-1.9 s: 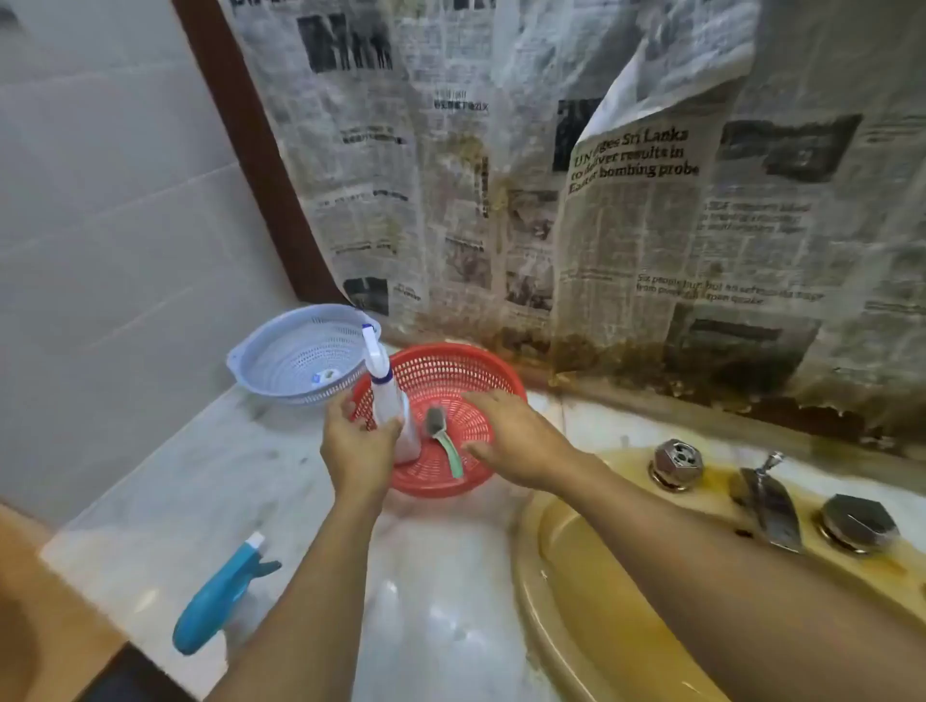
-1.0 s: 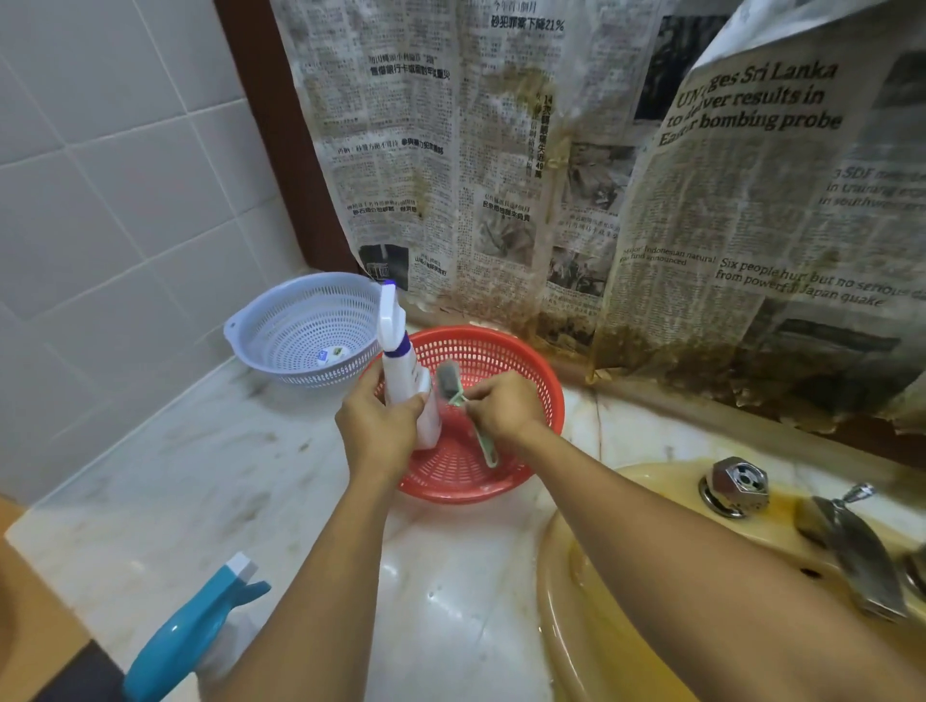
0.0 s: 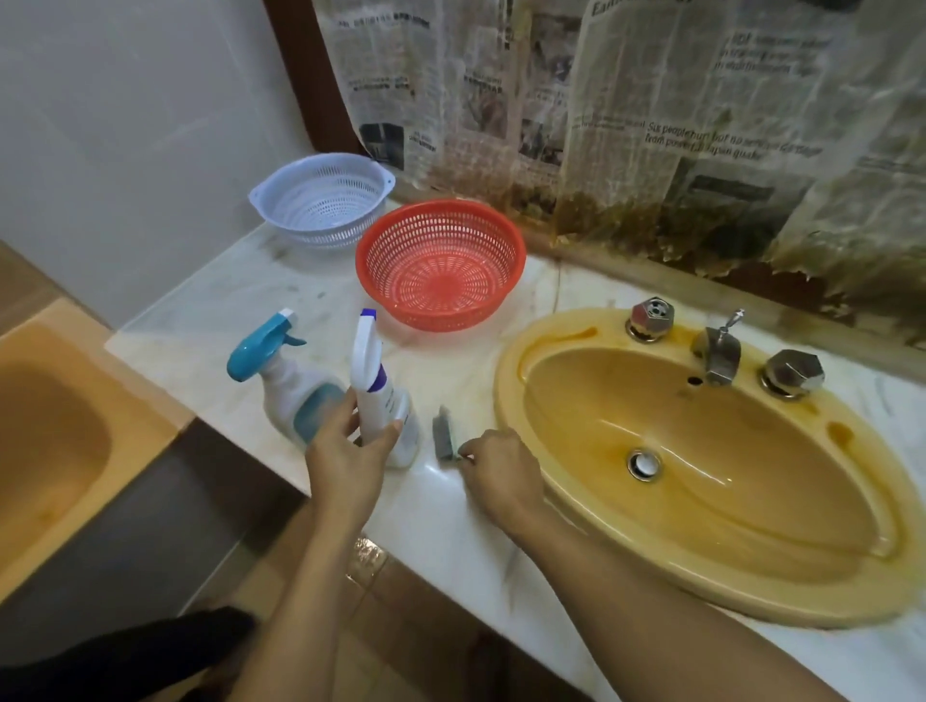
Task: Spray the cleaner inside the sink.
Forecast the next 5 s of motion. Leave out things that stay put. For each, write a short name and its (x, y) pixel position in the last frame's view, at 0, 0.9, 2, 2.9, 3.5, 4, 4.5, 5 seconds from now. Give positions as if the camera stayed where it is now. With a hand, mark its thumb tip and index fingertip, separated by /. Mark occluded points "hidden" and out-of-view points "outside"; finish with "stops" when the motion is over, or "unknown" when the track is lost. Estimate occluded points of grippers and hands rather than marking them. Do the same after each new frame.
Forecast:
white spray bottle with purple collar: (380, 398) (452, 396) outside outside outside outside outside (917, 653)
green-handled scrub brush: (453, 449) (475, 477) stops
left hand: (401, 419)/(370, 385) (482, 441)/(434, 377) outside outside outside outside/(904, 696) outside/(900, 639) outside/(850, 613)
right hand: (478, 466)/(469, 470) (552, 433)/(548, 397) outside (828, 593)/(829, 605) outside outside outside outside

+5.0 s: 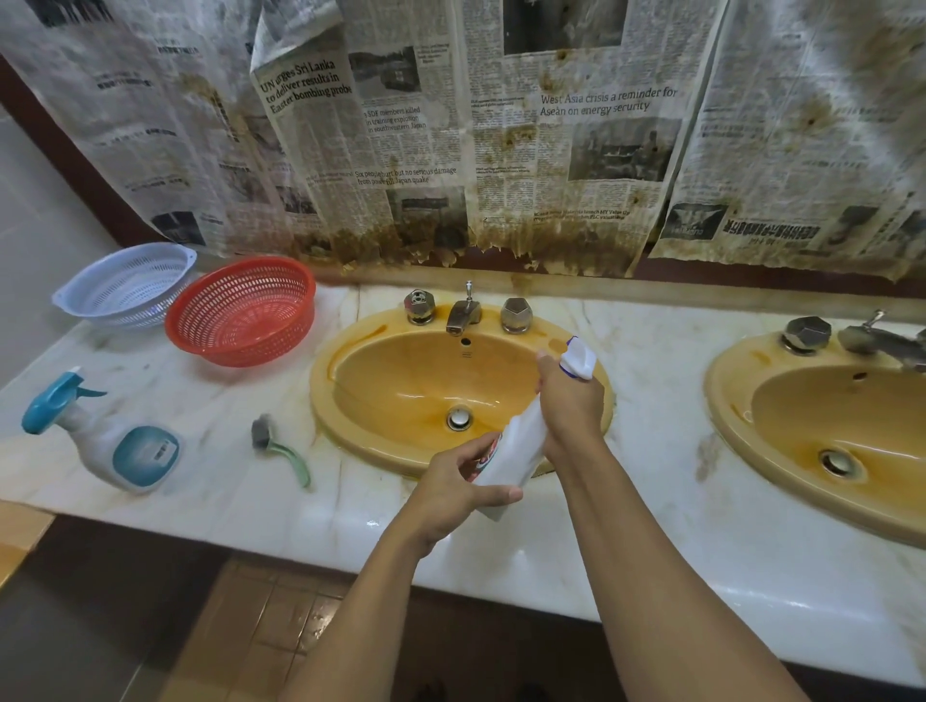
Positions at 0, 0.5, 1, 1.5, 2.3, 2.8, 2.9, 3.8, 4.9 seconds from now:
white spray bottle with purple collar: (524, 436) (505, 437) (458, 457) (447, 466) (449, 466) (442, 455) (436, 455) (417, 452) (415, 410)
left hand: (529, 496)/(506, 434) (511, 500)/(491, 437) (479, 522)/(457, 459) (471, 521)/(465, 464) (471, 515)/(469, 469) (462, 499)/(451, 439) (458, 497)/(447, 440) (434, 495)/(425, 441) (418, 437)/(408, 410)
right hand: (541, 354)/(540, 380) (508, 349)/(508, 371) (432, 372)/(445, 389) (437, 369)/(444, 392) (426, 375)/(438, 404) (429, 365)/(436, 390) (416, 364)/(427, 387) (393, 362)/(403, 380) (414, 331)/(423, 348)

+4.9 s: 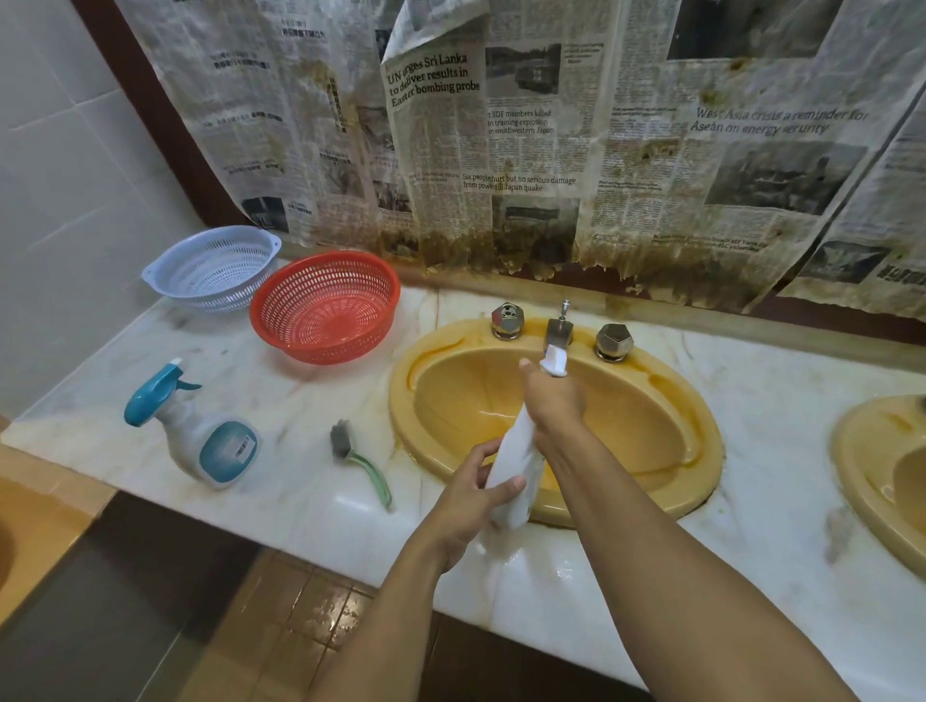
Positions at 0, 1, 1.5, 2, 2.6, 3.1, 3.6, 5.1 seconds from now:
white spray bottle with purple collar: (521, 446) (478, 490) (471, 512) (491, 555) (532, 626) outside outside outside
left hand: (528, 480)/(513, 444) (500, 534)/(477, 467) (496, 560)/(471, 487) (515, 613)/(485, 530) (578, 701)/(526, 594) outside/(513, 679) outside outside
right hand: (525, 358)/(529, 376) (456, 399)/(462, 409) (443, 414)/(445, 425) (457, 451)/(458, 469) (502, 512)/(498, 492) (501, 576)/(498, 589) (504, 682)/(518, 691) (592, 675)/(594, 700)

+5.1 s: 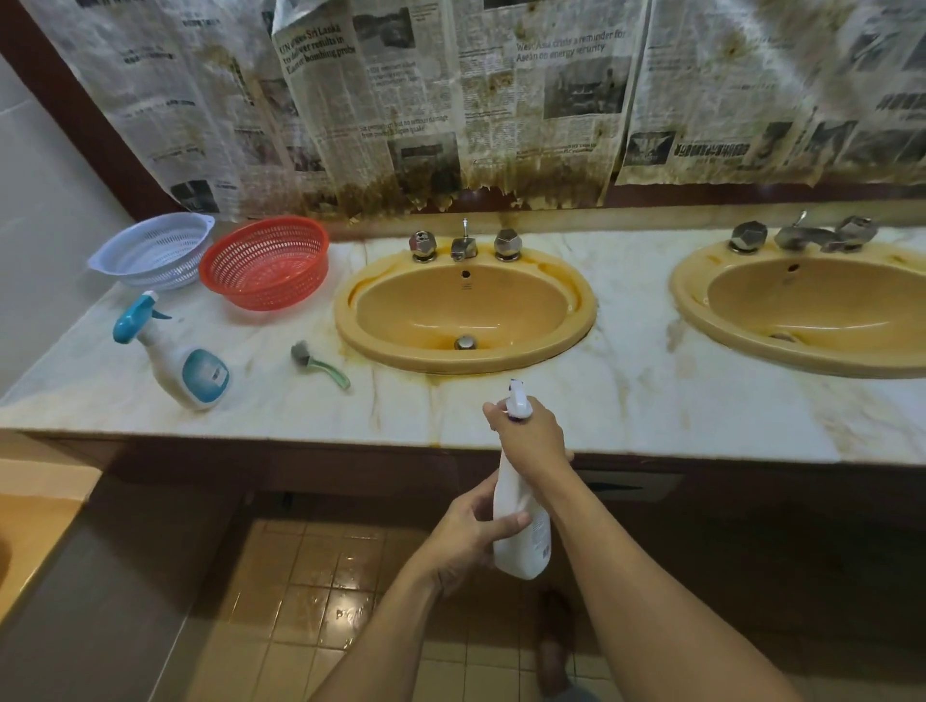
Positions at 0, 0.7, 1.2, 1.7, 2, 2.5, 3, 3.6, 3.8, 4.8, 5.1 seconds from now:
white spray bottle with purple collar: (517, 488) (544, 456) (568, 442) (578, 416) (587, 394) (611, 368) (596, 355) (588, 341) (578, 334) (531, 306) (513, 300)
left hand: (543, 513)/(529, 469) (562, 478)/(551, 434) (588, 467)/(580, 424) (597, 428)/(587, 397) (605, 403)/(596, 373) (628, 378)/(618, 350) (611, 371)/(605, 340) (601, 353)/(593, 323) (587, 350)/(586, 318) (536, 326)/(532, 295) (522, 323)/(516, 293)
right hand: (492, 400)/(499, 422) (549, 375)/(549, 389) (571, 364)/(566, 389) (592, 344)/(590, 358) (604, 326)/(605, 332) (621, 305)/(625, 306) (608, 296)/(611, 305) (587, 280)/(585, 293) (580, 272)/(585, 284) (528, 242)/(530, 266) (497, 237)/(499, 261)

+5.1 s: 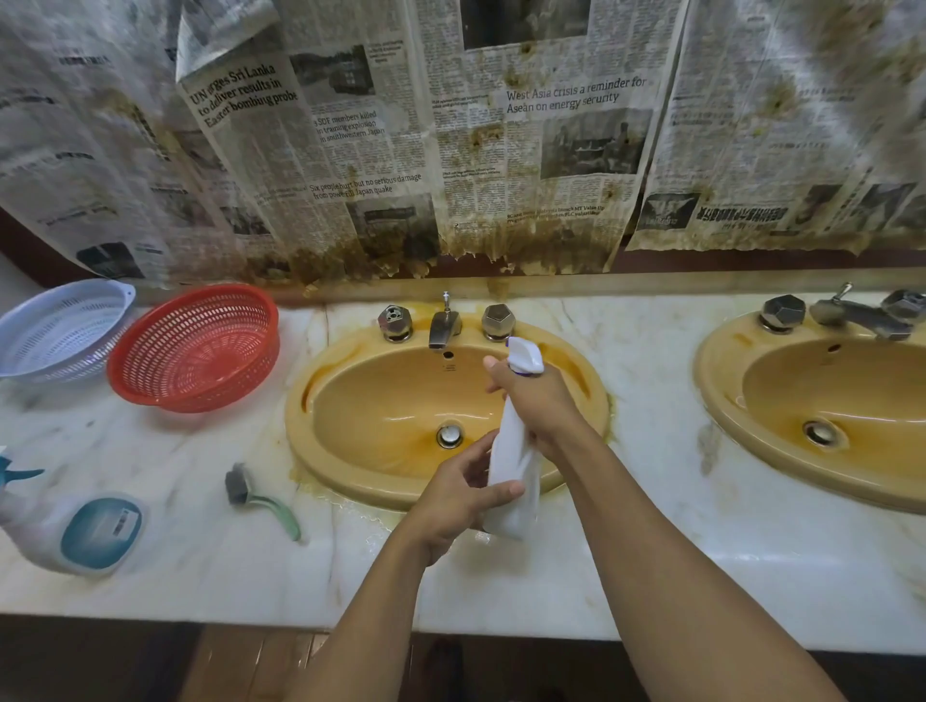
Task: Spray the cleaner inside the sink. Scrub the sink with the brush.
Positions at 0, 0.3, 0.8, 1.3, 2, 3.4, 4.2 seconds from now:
white spray bottle with purple collar: (512, 444) (484, 465) (448, 504) (252, 461) (155, 509) stops
green-handled scrub brush: (263, 501) (263, 501) (263, 501) (263, 501) (263, 501) (504, 455) (476, 438)
left hand: (526, 487)/(515, 431) (502, 503)/(489, 446) (468, 535)/(453, 479) (308, 499)/(249, 459) (244, 576)/(183, 562) (312, 488)/(290, 465) (316, 486)/(289, 462)
right hand: (489, 358)/(492, 386) (458, 378)/(470, 405) (410, 419)/(423, 443) (395, 413)/(412, 380) (359, 485)/(354, 461) (501, 452)/(501, 449) (478, 435)/(469, 434)

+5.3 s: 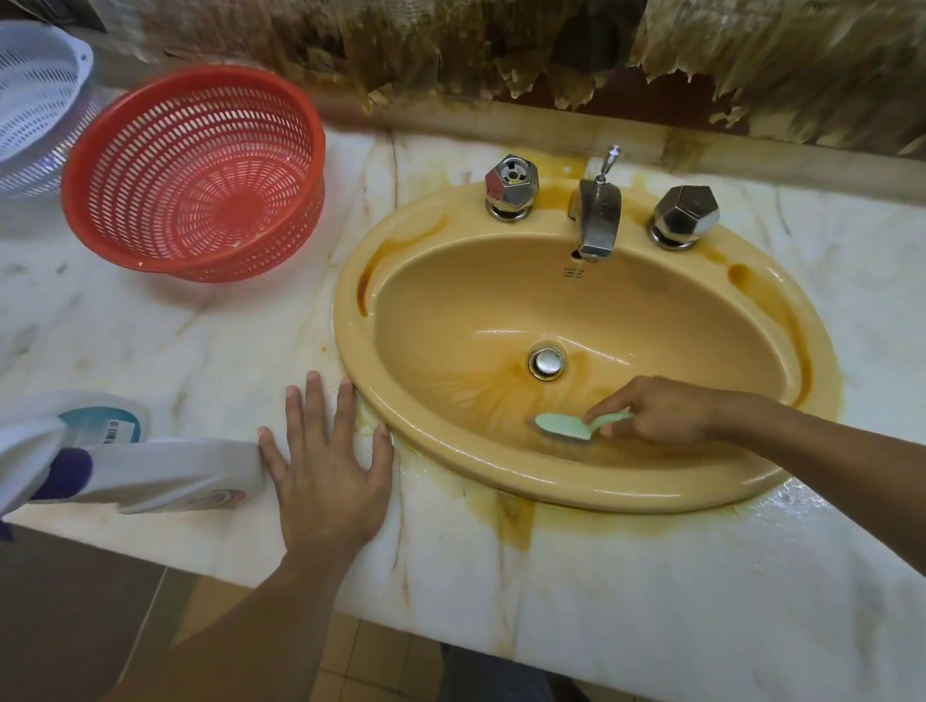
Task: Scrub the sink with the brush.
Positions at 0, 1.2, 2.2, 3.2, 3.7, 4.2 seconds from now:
green-handled scrub brush: (589, 426) (618, 368) (634, 428) (627, 426) (650, 444) (695, 441)
right hand: (606, 429)/(587, 422) (622, 375)/(610, 361) (651, 431)/(635, 435) (632, 430)/(615, 432) (672, 436)/(656, 448) (714, 444)/(702, 453)

